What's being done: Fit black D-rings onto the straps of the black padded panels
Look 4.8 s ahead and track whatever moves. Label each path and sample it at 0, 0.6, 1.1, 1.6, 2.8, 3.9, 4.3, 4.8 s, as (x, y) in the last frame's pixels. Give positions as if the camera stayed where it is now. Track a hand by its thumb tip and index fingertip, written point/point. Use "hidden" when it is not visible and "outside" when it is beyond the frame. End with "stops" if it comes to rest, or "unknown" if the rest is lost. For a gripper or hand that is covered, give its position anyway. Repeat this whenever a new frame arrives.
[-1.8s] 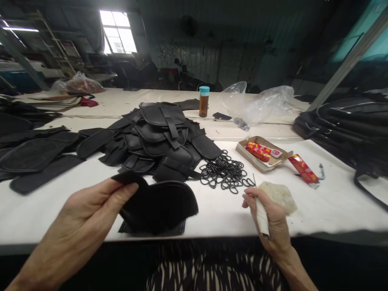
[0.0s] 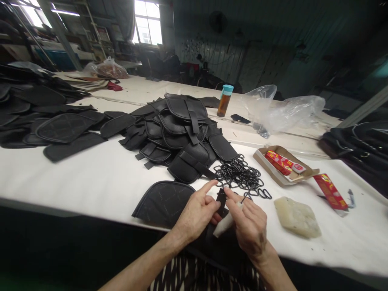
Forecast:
black padded panel with strap: (217, 241) (217, 240) (225, 236) (219, 226) (214, 218) (215, 216) (217, 216) (221, 214)
awl with white wrapped handle: (227, 221) (240, 218) (255, 211) (248, 285) (229, 249) (227, 248) (255, 234) (262, 234)
black D-ring: (223, 194) (222, 201) (228, 199) (215, 240) hidden (216, 224) (215, 240) (217, 239)
left hand: (222, 204)/(219, 183) (221, 203)/(224, 201) (221, 206)/(217, 199) (215, 211)/(228, 232) (222, 230)/(226, 244) (222, 221)/(226, 239) (221, 217)/(225, 228) (224, 216)/(228, 228)
right hand: (232, 209)/(222, 203) (230, 204)/(233, 202) (235, 198)/(245, 199) (231, 256)/(231, 271) (227, 233)/(228, 238) (225, 228)/(228, 237) (248, 216)/(252, 214) (248, 209)/(255, 215)

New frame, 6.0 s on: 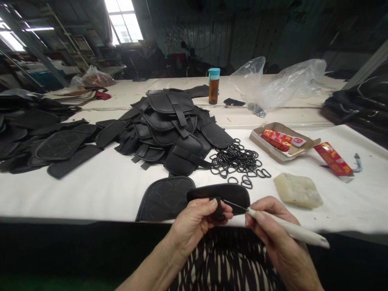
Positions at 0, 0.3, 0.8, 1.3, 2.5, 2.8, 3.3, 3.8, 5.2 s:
black padded panel with strap: (219, 197) (218, 197) (221, 195) (223, 190) (225, 192) (224, 194) (224, 193) (223, 193) (184, 185)
awl with white wrapped handle: (284, 227) (277, 225) (284, 224) outside outside (297, 225) (277, 219) (289, 236) hidden
black D-ring: (218, 217) (218, 217) (220, 215) (224, 208) (225, 209) (224, 213) (224, 212) (220, 210) (185, 208)
left hand: (221, 201)/(228, 207) (219, 202)/(228, 208) (219, 201)/(228, 206) (225, 199)/(231, 201) (227, 198)/(233, 202) (226, 198)/(235, 205) (226, 198)/(234, 205) (223, 195)/(230, 203) (177, 188)/(190, 190)
right hand: (256, 211)/(254, 217) (251, 209)/(249, 215) (255, 208)/(253, 213) (341, 192)/(346, 214) (338, 198)/(336, 215) (267, 203)/(266, 217) (251, 202)/(251, 213) (255, 215)/(258, 224) unknown

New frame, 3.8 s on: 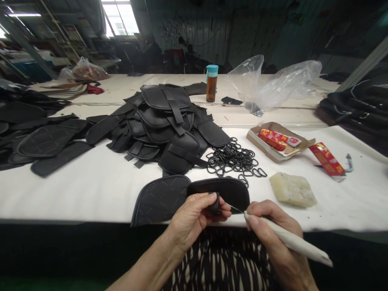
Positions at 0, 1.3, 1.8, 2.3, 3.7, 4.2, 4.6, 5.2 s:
black padded panel with strap: (218, 193) (179, 185) hidden hidden hidden hidden hidden hidden
black padded panel with strap: (159, 200) (159, 200) (159, 200) (169, 237) (197, 206) (208, 219) (206, 217) (205, 221)
awl with white wrapped handle: (285, 238) hidden hidden (284, 234) (232, 198) (235, 191) (235, 190) (230, 189)
black D-ring: (215, 211) (178, 209) hidden hidden hidden hidden hidden hidden
black D-ring: hidden hidden hidden hidden hidden (220, 176) (221, 185) (215, 189)
left hand: (219, 195)/(225, 204) (170, 188)/(184, 191) (124, 149)/(128, 151) (181, 201)/(182, 207) (195, 176)/(197, 182) (212, 186)/(218, 193) (210, 193)/(220, 196) (211, 196)/(217, 182)

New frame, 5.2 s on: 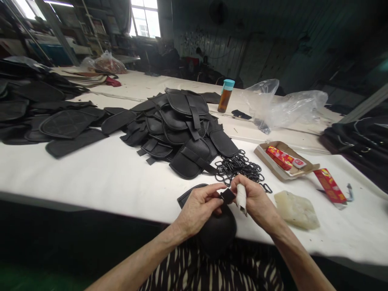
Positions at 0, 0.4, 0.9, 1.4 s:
black padded panel with strap: (213, 226) (212, 227) (220, 213) (216, 207)
awl with white wrapped handle: (241, 198) (240, 209) (249, 211) (230, 269)
black D-ring: (227, 196) (223, 195) (229, 191) (211, 232)
left hand: (222, 202)/(229, 190) (222, 197)/(223, 193) (213, 194)/(221, 223) (218, 205)/(223, 218)
right hand: (232, 197)/(235, 195) (227, 197)/(236, 199) (234, 195)/(240, 197) (225, 248)/(213, 259)

